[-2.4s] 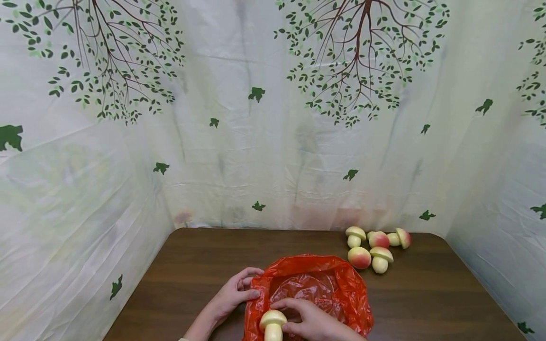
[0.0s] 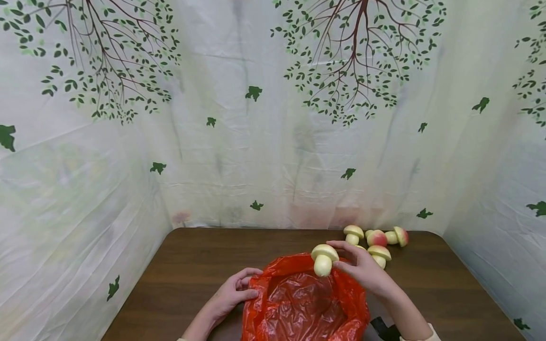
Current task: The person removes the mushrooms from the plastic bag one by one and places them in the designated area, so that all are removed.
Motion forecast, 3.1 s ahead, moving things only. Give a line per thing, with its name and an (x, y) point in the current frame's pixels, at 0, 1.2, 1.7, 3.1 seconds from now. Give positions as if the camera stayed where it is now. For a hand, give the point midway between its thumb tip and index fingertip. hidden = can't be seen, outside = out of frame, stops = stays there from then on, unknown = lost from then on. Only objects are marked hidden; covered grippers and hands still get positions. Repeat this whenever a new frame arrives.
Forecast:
pale yellow toy mushroom: (323, 259) (365, 238) (386, 235) (402, 252)
right hand: (321, 252) (362, 235) (383, 234) (398, 249)

